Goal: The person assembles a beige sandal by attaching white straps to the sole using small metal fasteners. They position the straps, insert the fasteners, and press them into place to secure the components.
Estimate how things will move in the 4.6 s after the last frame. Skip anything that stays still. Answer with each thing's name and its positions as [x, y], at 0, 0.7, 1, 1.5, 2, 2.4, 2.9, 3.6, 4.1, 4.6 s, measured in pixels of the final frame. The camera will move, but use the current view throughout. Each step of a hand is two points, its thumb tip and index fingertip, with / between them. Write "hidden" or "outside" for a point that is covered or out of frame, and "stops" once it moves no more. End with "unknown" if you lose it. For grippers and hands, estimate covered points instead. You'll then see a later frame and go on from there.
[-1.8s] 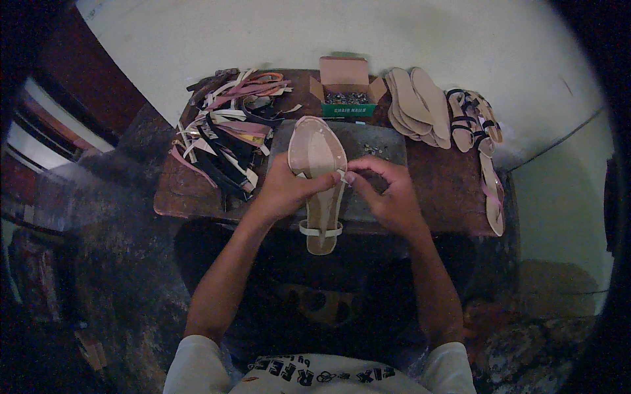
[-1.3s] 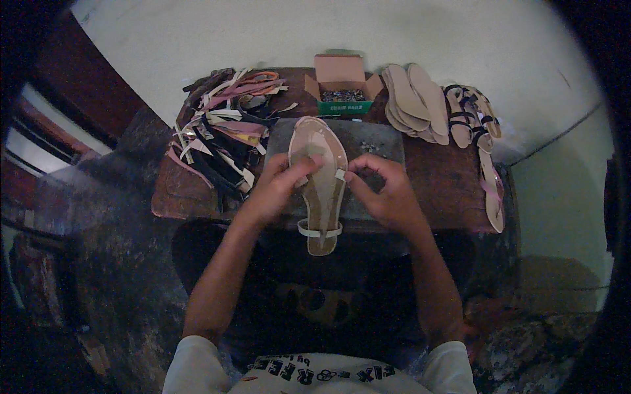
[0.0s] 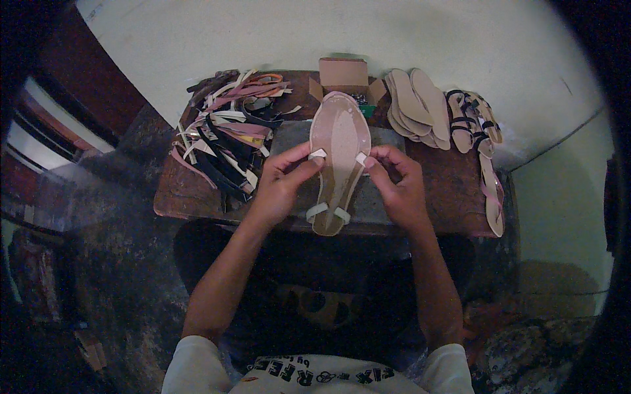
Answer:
beige sandal with white straps: [338, 164] [337, 168] [324, 168] [322, 166] [325, 164] [342, 160] [341, 163] [339, 163] [341, 168] [338, 169]
left hand: [320, 159]/[327, 144] [332, 164]/[333, 151] [343, 171]/[336, 161] [338, 168]/[331, 158] [330, 163]/[326, 153] [338, 172]/[338, 150] [317, 158]/[314, 138] [325, 166]/[314, 143] [331, 164]/[326, 155] [327, 162]/[319, 150]
right hand: [367, 163]/[365, 162] [364, 164]/[363, 160] [354, 168]/[351, 163] [351, 170]/[350, 159] [341, 170]/[345, 152] [344, 171]/[335, 163] [353, 168]/[335, 169] [349, 174]/[339, 174] [372, 157]/[376, 145] [360, 159]/[364, 149]

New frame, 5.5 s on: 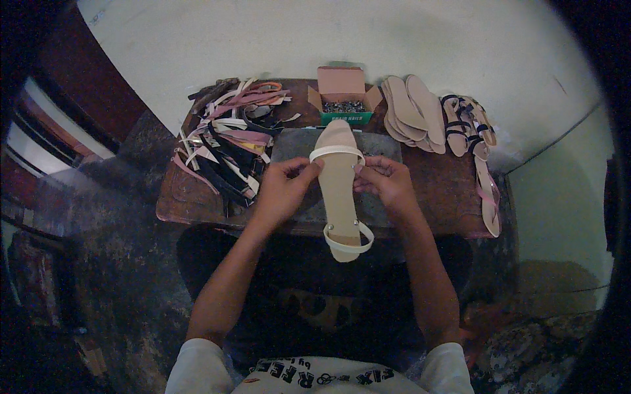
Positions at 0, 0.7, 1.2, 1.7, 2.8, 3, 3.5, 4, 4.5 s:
beige sandal with white straps: [338, 187] [341, 183] [338, 177] [327, 173] [322, 164] [320, 160] [325, 161] [316, 155] [314, 154]
left hand: [320, 164]/[317, 174] [324, 178]/[315, 165] [319, 169]/[311, 166] [312, 162]/[298, 151] [314, 163]/[293, 148] [309, 159]/[291, 147] [308, 157]/[290, 149] [301, 159]/[279, 157] [302, 160]/[281, 156]
right hand: [358, 167]/[357, 165] [356, 170]/[357, 163] [353, 174]/[358, 151] [357, 208]/[344, 185] [337, 211]/[332, 194] [337, 203]/[335, 179] [354, 184]/[353, 166] [333, 193]/[350, 143] [353, 187]/[358, 153]

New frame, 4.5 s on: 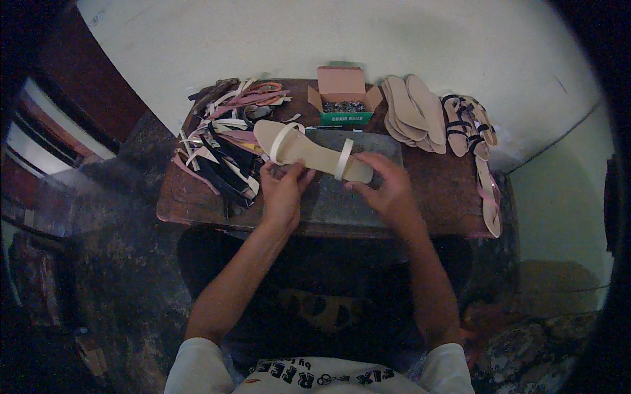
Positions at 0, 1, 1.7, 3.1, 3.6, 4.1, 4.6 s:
beige sandal with white straps: [313, 155] [345, 176] [326, 171] stops
long white strap: hidden hidden [197, 155] [239, 121] [318, 206] [328, 185] [303, 157]
left hand: [302, 160]/[282, 156] [298, 170]/[285, 157] [210, 166]/[209, 162] [235, 128]/[237, 121] [329, 200]/[324, 198] [328, 205]/[325, 202] [306, 169]/[304, 167]
right hand: [353, 187]/[358, 153] [387, 190]/[396, 149] [262, 220]/[255, 212] [257, 134]/[256, 128] [324, 176]/[325, 174] [353, 160]/[352, 145] [357, 158]/[356, 143]

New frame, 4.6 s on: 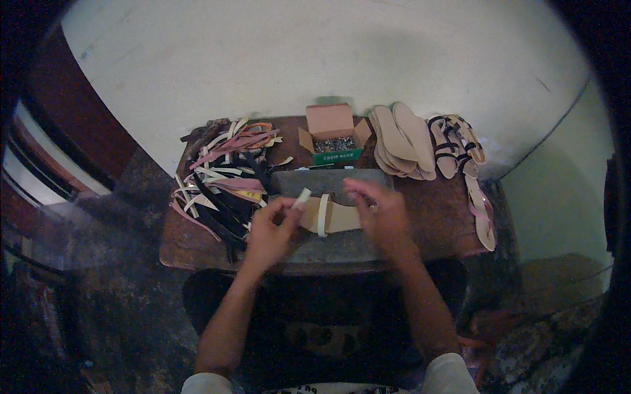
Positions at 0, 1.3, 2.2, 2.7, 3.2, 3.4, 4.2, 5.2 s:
beige sandal with white straps: [337, 216] [344, 219] [341, 226] [341, 226] [341, 226] [341, 226] [341, 226] [327, 230]
long white strap: [300, 200] [286, 204] [280, 200] [286, 226] [321, 229] [325, 223] [329, 223] [332, 225]
left hand: [303, 212]/[301, 209] [298, 211]/[293, 211] [300, 204]/[289, 207] [292, 198]/[299, 205] [302, 203]/[302, 197] [303, 203]/[305, 193] [305, 203]/[307, 191] [308, 204]/[309, 199]
right hand: [352, 198]/[350, 184] [359, 173]/[361, 171] [349, 192]/[352, 186] [355, 200]/[349, 196] [341, 209]/[334, 201] [334, 216]/[325, 208] [328, 221]/[320, 213] [329, 216]/[323, 209]

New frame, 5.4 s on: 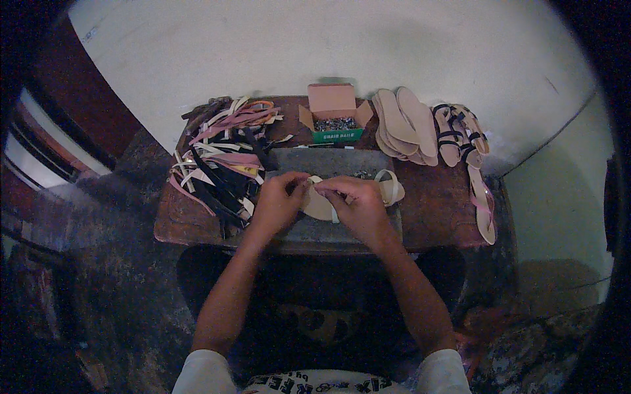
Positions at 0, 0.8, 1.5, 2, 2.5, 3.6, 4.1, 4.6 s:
beige sandal with white straps: [322, 204] [323, 208] [325, 211] [319, 210] [336, 204] [318, 211] stops
long white strap: [330, 205] [331, 203] [328, 206] [323, 214] [329, 168] [327, 145] [328, 143] [319, 139]
left hand: [306, 187]/[306, 178] [312, 196]/[308, 184] [315, 201]/[314, 184] [309, 200]/[308, 184] [312, 198]/[311, 184] [316, 203]/[315, 186] stops
right hand: [326, 194]/[320, 186] [325, 191]/[320, 183] [325, 191]/[320, 183] [316, 204]/[310, 196] [334, 182]/[328, 175] [329, 198]/[327, 190] [335, 199]/[333, 194] [331, 200]/[329, 191]

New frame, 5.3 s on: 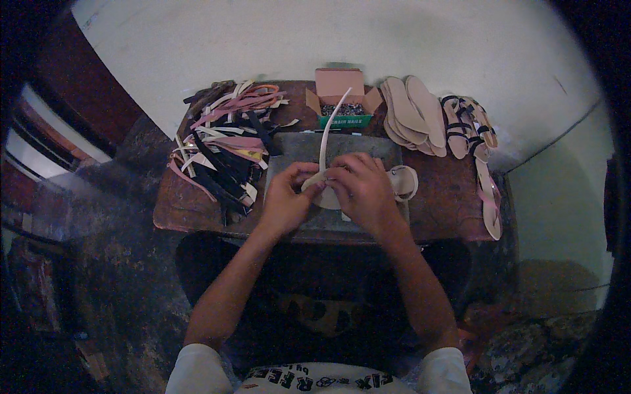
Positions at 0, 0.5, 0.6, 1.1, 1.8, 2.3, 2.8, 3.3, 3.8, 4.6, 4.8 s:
long white strap: [328, 125] [326, 123] [325, 122] [328, 122] [334, 122] [334, 122] [334, 122] [338, 125] [344, 130] [360, 185] [347, 202]

